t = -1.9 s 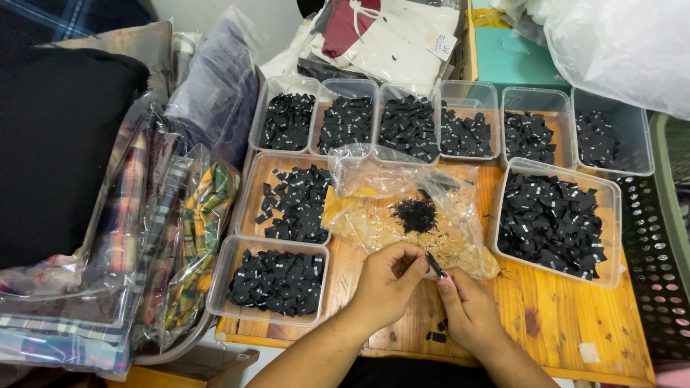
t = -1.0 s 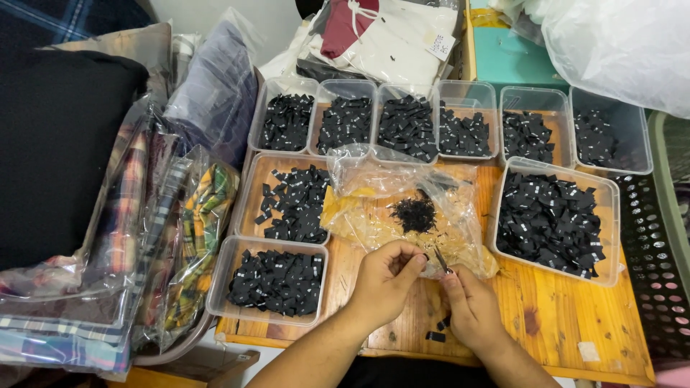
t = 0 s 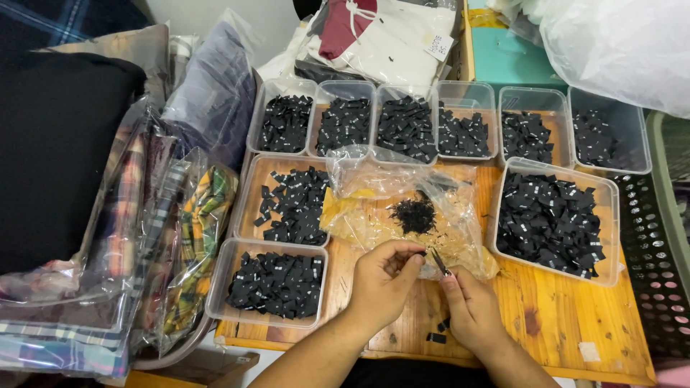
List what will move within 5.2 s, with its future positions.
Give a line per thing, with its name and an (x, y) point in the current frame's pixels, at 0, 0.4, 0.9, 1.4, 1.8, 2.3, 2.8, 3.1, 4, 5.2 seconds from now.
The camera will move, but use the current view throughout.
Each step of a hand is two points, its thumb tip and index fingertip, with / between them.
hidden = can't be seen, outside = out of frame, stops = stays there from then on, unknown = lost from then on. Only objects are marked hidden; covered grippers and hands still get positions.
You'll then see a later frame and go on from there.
left hand: (421, 259)/(425, 249) (417, 257)/(425, 257) (420, 262)/(424, 261) (418, 262)/(421, 263) (421, 265)/(423, 266) (420, 266)/(424, 268) (423, 269)/(423, 272) (421, 266)/(424, 266) (420, 262)/(428, 255) (417, 260)/(422, 237)

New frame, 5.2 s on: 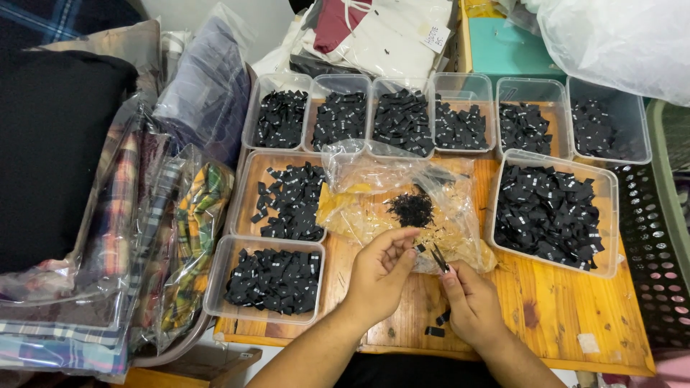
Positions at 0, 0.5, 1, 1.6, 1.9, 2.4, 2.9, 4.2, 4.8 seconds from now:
left hand: (414, 255)/(419, 231) (417, 257)/(421, 254) (418, 256)/(423, 252) (417, 258)/(421, 262) stops

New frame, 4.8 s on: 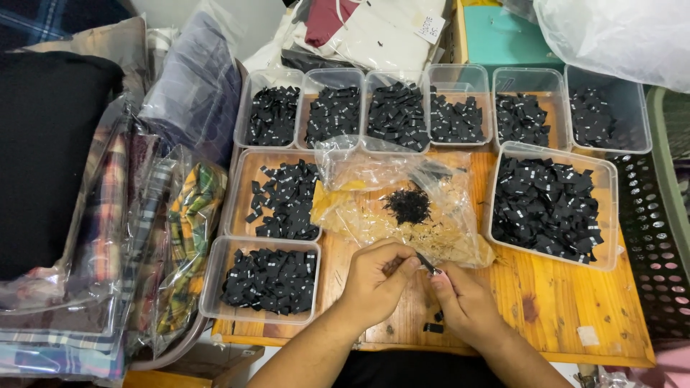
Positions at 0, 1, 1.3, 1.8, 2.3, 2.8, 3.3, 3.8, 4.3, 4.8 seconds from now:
small thread snips: (430, 267) (442, 259) (439, 260) (439, 258) (474, 255) (469, 256) (458, 255) (446, 261) (441, 255) (436, 257)
small black fabric label: (417, 255) (420, 254) (399, 280) hidden hidden hidden hidden hidden hidden hidden
small black fabric label: (433, 328) (433, 328) (433, 328) (433, 328) (433, 328) (434, 326) (431, 238) (426, 239) stops
left hand: (418, 260)/(420, 259) (416, 258)/(419, 248) (393, 279)/(401, 275) (282, 231)/(283, 215) (436, 332)/(440, 309) (429, 325)/(429, 321) (427, 245)/(435, 238) (420, 240)/(431, 236) (419, 240)/(425, 232) (418, 241)/(425, 238)
right hand: (436, 279)/(434, 287) (448, 271)/(441, 282) (447, 273)/(441, 286) (447, 272)/(440, 282) (482, 266)/(464, 275) (474, 268)/(458, 277) (463, 269)/(450, 276) (452, 271)/(445, 284) (448, 268)/(445, 282) (442, 270)/(441, 281)

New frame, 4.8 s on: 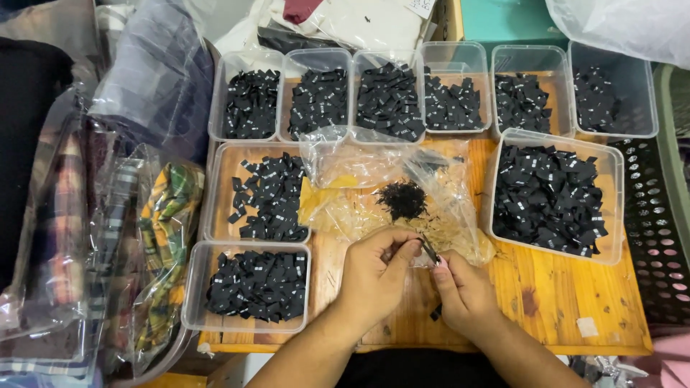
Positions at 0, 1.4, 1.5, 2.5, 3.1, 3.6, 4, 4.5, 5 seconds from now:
left hand: (415, 244)/(422, 240) (418, 249)/(425, 247) (418, 249)/(424, 249) (417, 252)/(423, 254) (414, 248)/(421, 249) (416, 250)/(422, 250) (415, 251)/(421, 251) (417, 250)/(422, 240) (413, 249)/(419, 237)

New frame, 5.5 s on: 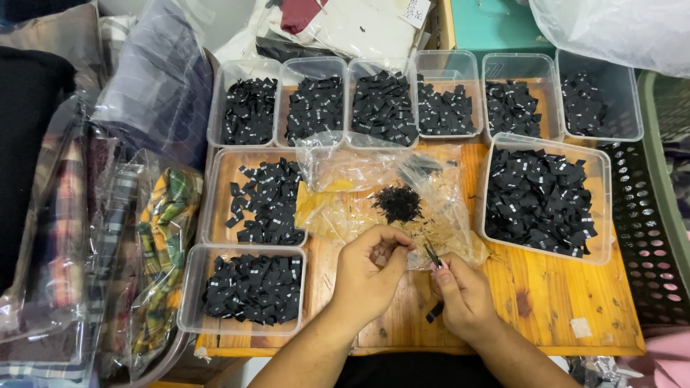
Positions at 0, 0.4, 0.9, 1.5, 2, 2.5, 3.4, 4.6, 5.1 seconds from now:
small black fabric label: (406, 246) (407, 240) (409, 238) (414, 242) (416, 243) (413, 240) (419, 243) stops
left hand: (404, 250)/(413, 243) (406, 245)/(413, 235) (409, 245)/(410, 237) (411, 247)/(405, 242) (413, 248)/(414, 239) (412, 247)/(407, 222) (418, 248)/(410, 225) (419, 251)/(414, 232) (421, 252)/(414, 234)

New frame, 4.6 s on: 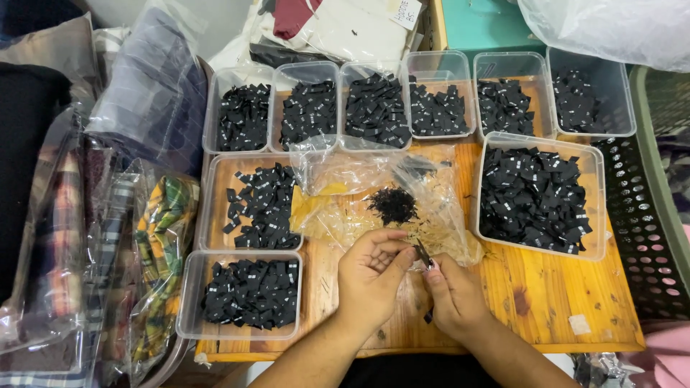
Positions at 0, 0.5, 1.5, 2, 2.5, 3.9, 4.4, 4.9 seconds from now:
left hand: (412, 253)/(407, 235) (414, 255)/(407, 236) (412, 254)/(407, 237) (412, 253)/(406, 237) (413, 254)/(407, 238) (391, 247)/(409, 236) (385, 269)/(389, 263) (360, 145)/(365, 142)

